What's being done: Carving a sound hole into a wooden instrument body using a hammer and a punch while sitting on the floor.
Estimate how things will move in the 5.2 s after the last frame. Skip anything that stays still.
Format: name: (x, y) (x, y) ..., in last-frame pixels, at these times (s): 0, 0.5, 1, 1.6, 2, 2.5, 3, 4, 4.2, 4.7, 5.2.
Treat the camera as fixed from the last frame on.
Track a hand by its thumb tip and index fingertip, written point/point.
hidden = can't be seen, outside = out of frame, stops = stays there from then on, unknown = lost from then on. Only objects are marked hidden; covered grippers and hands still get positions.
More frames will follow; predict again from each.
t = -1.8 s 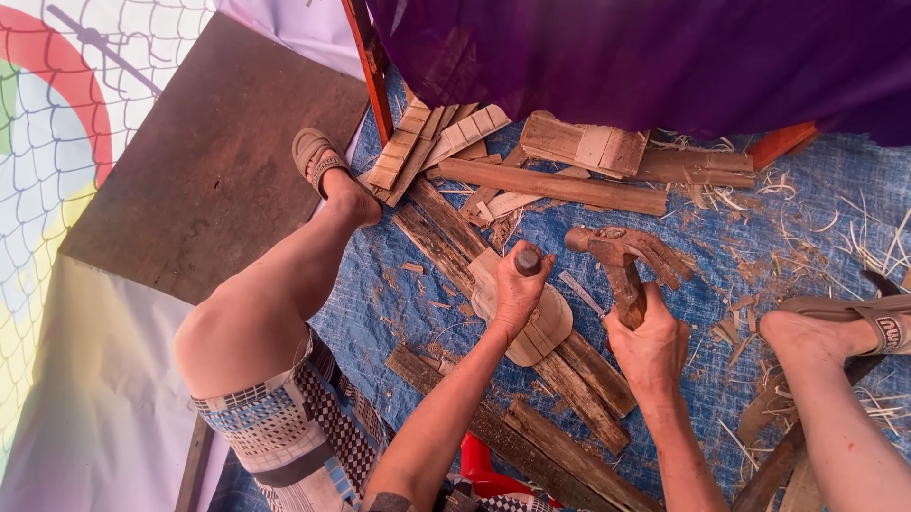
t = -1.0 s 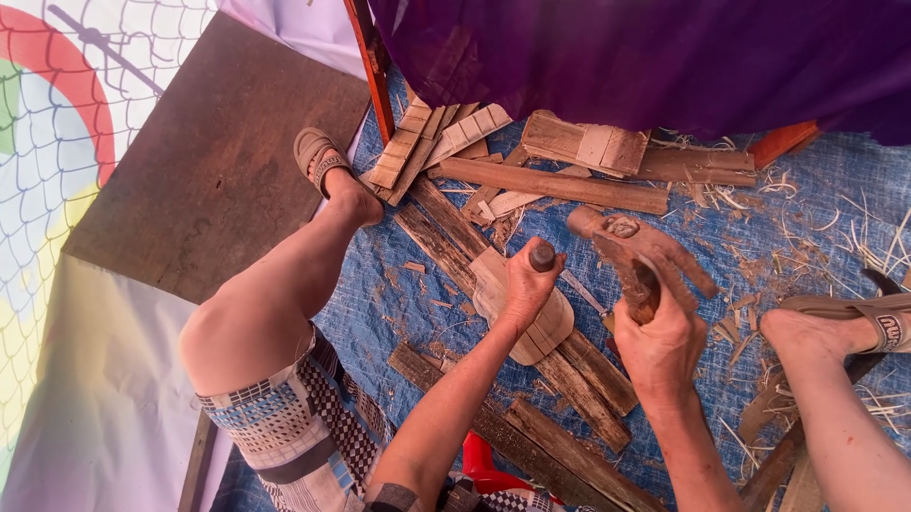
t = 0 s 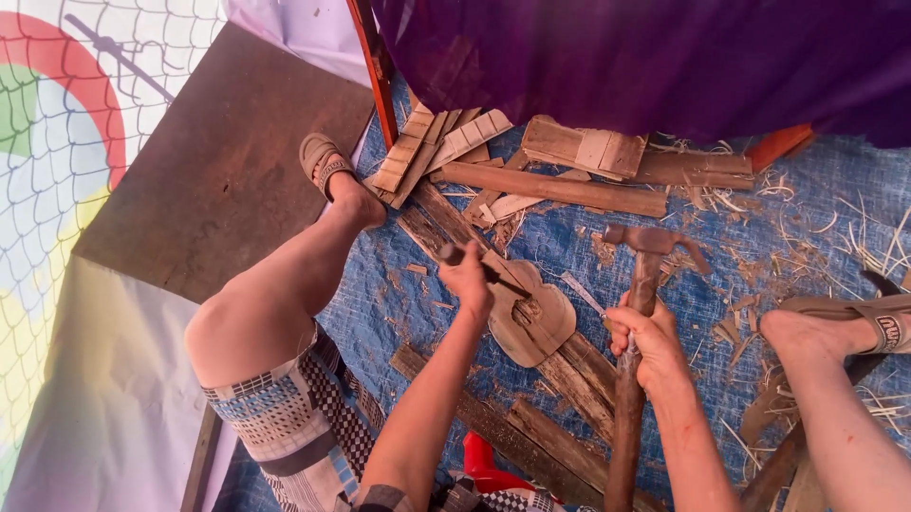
claw hammer with wooden handle: (639, 310) (636, 312) (639, 314) (635, 312) (640, 284) (627, 323) (609, 319) (628, 321) (626, 324) (626, 319) (613, 328)
chisel punch with dark handle: (484, 273) (496, 265) (512, 268) (518, 274) (528, 278) (537, 281) (540, 285) (521, 267) (486, 267) (493, 275) (484, 284)
left hand: (476, 237)/(469, 245) (518, 241)/(507, 250) (539, 252)/(528, 258) (546, 259)/(536, 263) (557, 268)/(545, 271) (563, 274)/(551, 274) (569, 278)/(554, 275) (545, 257)/(533, 255) (503, 243)/(492, 249) (513, 249)/(506, 264) (509, 266)/(505, 281)
right hand: (608, 311)/(622, 305) (619, 315)/(626, 311) (620, 320)/(626, 313) (617, 319)/(622, 312) (630, 295)/(638, 293) (627, 314)/(625, 285) (607, 327)/(610, 302) (605, 325)/(607, 319) (603, 328)/(608, 324) (607, 323)/(616, 326) (605, 340)/(608, 337)

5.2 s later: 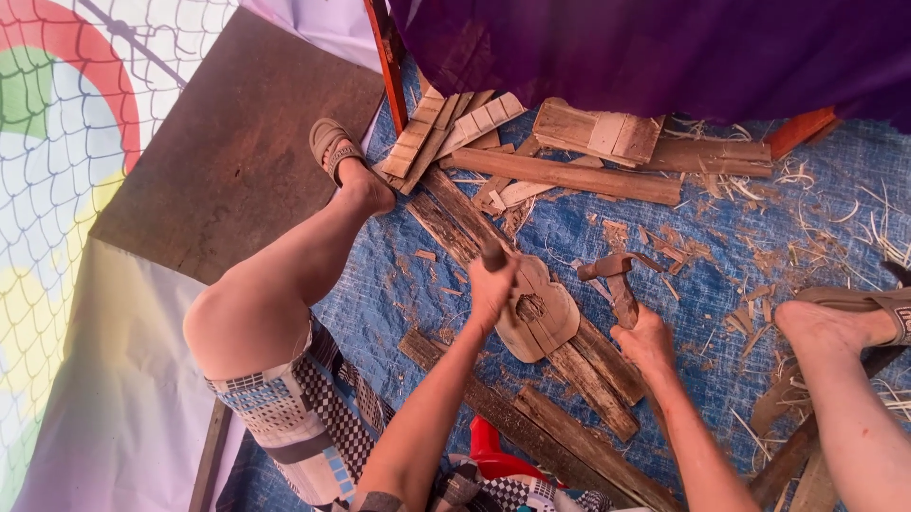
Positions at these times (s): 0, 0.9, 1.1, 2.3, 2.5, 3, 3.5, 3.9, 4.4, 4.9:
claw hammer with wooden handle: (628, 319) (620, 366) stops
chisel punch with dark handle: (497, 273) (450, 335) stops
guitar-shaped wooden instrument body: (530, 306) (531, 305) (533, 306) (521, 301) (521, 301) (522, 300) (533, 304) (552, 290) (596, 255) (618, 256)
left hand: (522, 256)/(518, 270) (526, 323)/(502, 328) (527, 316)/(513, 321) (538, 330)/(521, 330) (539, 330)/(521, 330) (541, 333)/(524, 331) (554, 334)/(536, 331) (558, 325)/(546, 312) (581, 316)/(579, 284) (601, 323)/(594, 291)
right hand: (620, 331)/(622, 328) (606, 346)/(624, 354) (572, 335)/(576, 343) (539, 306)/(548, 299) (552, 293)/(552, 298) (532, 294)/(534, 301) (539, 315)/(540, 320) (578, 272)/(609, 261) (652, 264)/(640, 247) (662, 270)/(643, 267)

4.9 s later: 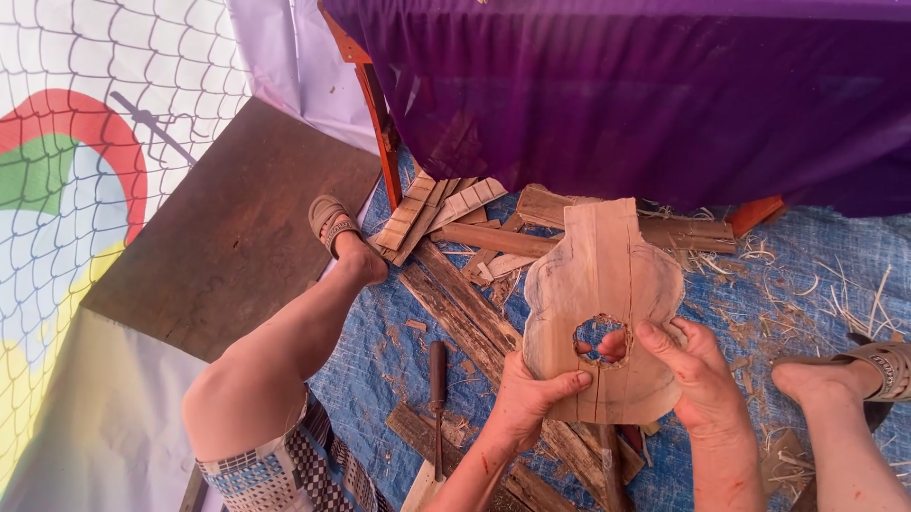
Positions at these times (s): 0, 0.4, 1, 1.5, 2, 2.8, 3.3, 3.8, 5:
claw hammer with wooden handle: (608, 452) (608, 452) (608, 452) (608, 452) (608, 452) (606, 416) stops
chisel punch with dark handle: (437, 402) (437, 402) (437, 402) (437, 402) (437, 402) (451, 346) (505, 310) (522, 311) (520, 313)
guitar-shaped wooden instrument body: (601, 319) (602, 310) (600, 306) (536, 319) (517, 350) stops
left hand: (589, 382)/(581, 350) (589, 378)/(583, 353) (587, 375)/(580, 349) (549, 355)/(531, 342) (531, 372)/(504, 382) (465, 339)/(449, 327) (538, 295)/(524, 301) (552, 307)/(537, 311) (548, 304)/(535, 310)
right hand: (641, 331)/(625, 328) (619, 333)/(655, 321) (617, 337)/(649, 316) (585, 328)/(592, 317) (586, 350)/(588, 343) (593, 414)/(613, 411) stops

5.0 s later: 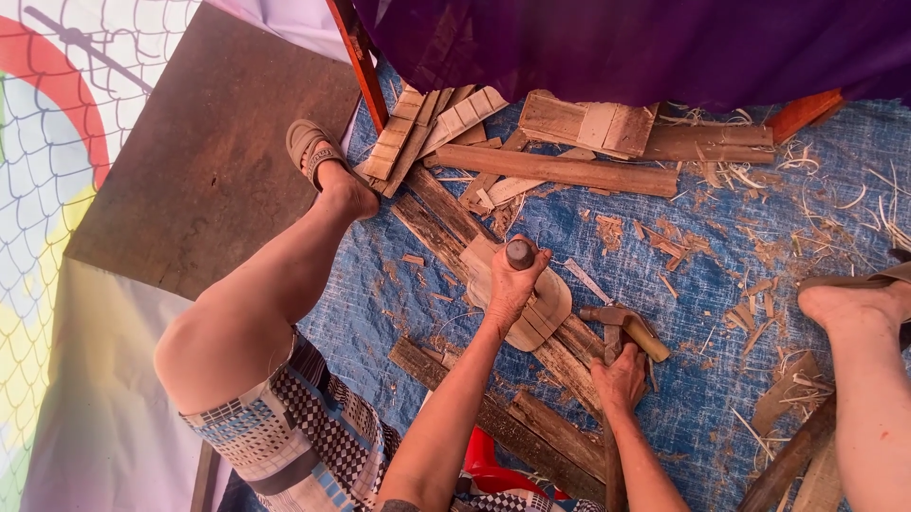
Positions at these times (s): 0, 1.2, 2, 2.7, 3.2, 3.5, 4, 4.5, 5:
claw hammer with wooden handle: (612, 361) (616, 279) (673, 295) (668, 294) (628, 303) (648, 290) (627, 297) (679, 347) (661, 382)
chisel punch with dark handle: (521, 265) (548, 271) (529, 273) (537, 269) (560, 277) (557, 274) (558, 275) (413, 292) (431, 322)
left hand: (553, 252)/(538, 260) (580, 266)/(562, 269) (561, 267)/(547, 269) (569, 264)/(555, 264) (593, 271)/(579, 269) (592, 268)/(575, 267) (587, 273)/(575, 267) (426, 267)/(407, 274) (492, 298)/(458, 291)
right hand: (598, 361)/(619, 354) (600, 267)/(611, 241) (659, 286)/(673, 262) (652, 286)/(669, 262) (610, 294)/(622, 274) (622, 275)/(636, 256) (608, 286)/(619, 260) (666, 327)/(673, 326) (660, 330)/(683, 316)

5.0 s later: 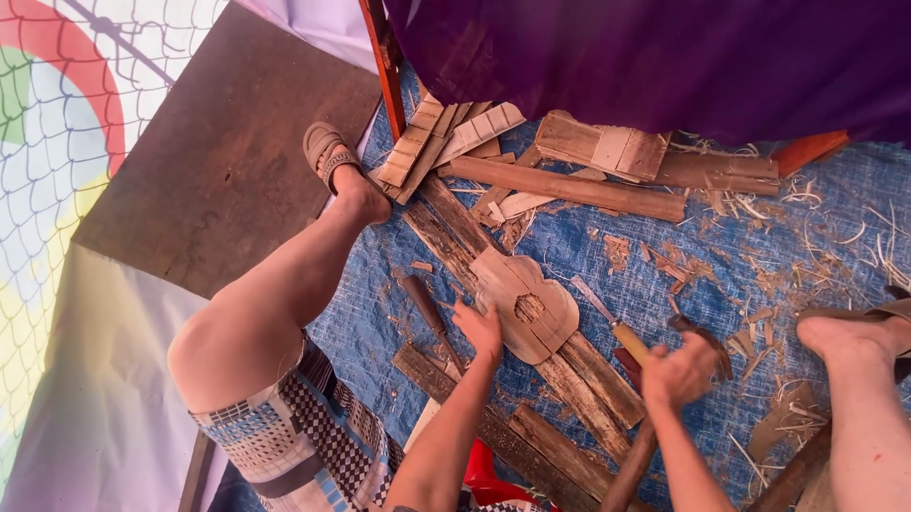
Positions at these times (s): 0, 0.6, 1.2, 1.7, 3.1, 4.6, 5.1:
claw hammer with wooden handle: (662, 398) (673, 381) stops
guitar-shaped wooden instrument body: (525, 304) (537, 293) (590, 278) (664, 301) (729, 327) (716, 353) (713, 346)
left hand: (496, 306)/(462, 298) (526, 311)/(515, 304) (604, 310)/(582, 293) (605, 320)/(572, 298) (691, 310)/(700, 308) (665, 308)/(676, 307) (661, 304)/(667, 313)
right hand: (662, 346)/(685, 333) (567, 306)/(576, 296) (622, 295)/(628, 295) (689, 328)/(691, 319) (732, 348)/(746, 324) (705, 338)/(714, 331) (700, 335)/(702, 329)

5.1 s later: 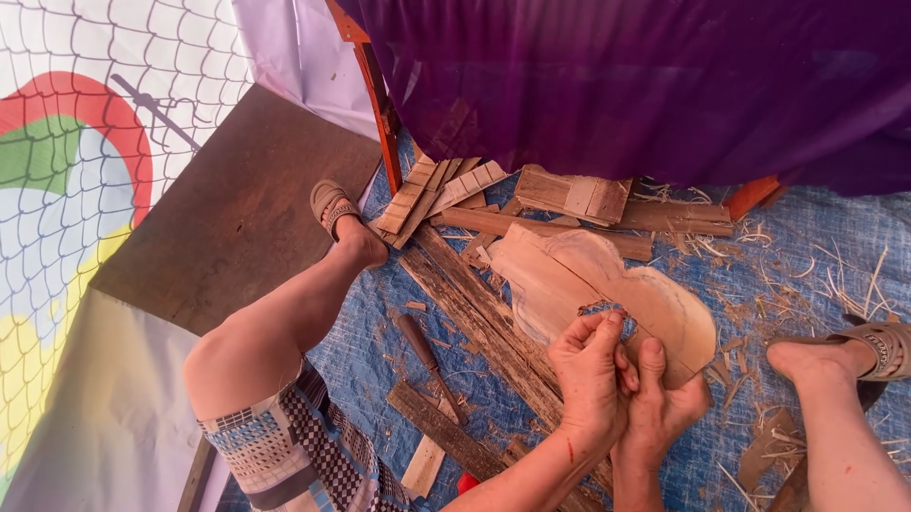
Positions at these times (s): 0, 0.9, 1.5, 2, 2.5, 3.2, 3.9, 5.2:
claw hammer with wooden handle: (660, 415) (660, 415) (660, 415) (660, 415) (658, 416) (659, 427) (682, 336) (691, 338)
chisel punch with dark handle: (431, 364) (431, 364) (426, 318) (501, 273) (521, 288) (528, 291) (546, 312) (553, 311)
guitar-shaped wooden instrument body: (602, 302) (537, 331) (524, 331) stops
left hand: (615, 315)/(621, 323) (438, 349)/(404, 349) (435, 335)/(416, 331) (536, 290)/(518, 301) (551, 295)/(538, 309) (557, 296)/(546, 306) (577, 317)/(567, 319) (576, 324)/(567, 320)
right hand: (652, 343)/(654, 339) (585, 348)/(582, 353) (547, 366)/(582, 370) (623, 372)/(627, 366) (652, 409)/(666, 407) (641, 422)/(661, 431) (675, 367)/(696, 351) (669, 351)/(696, 330)

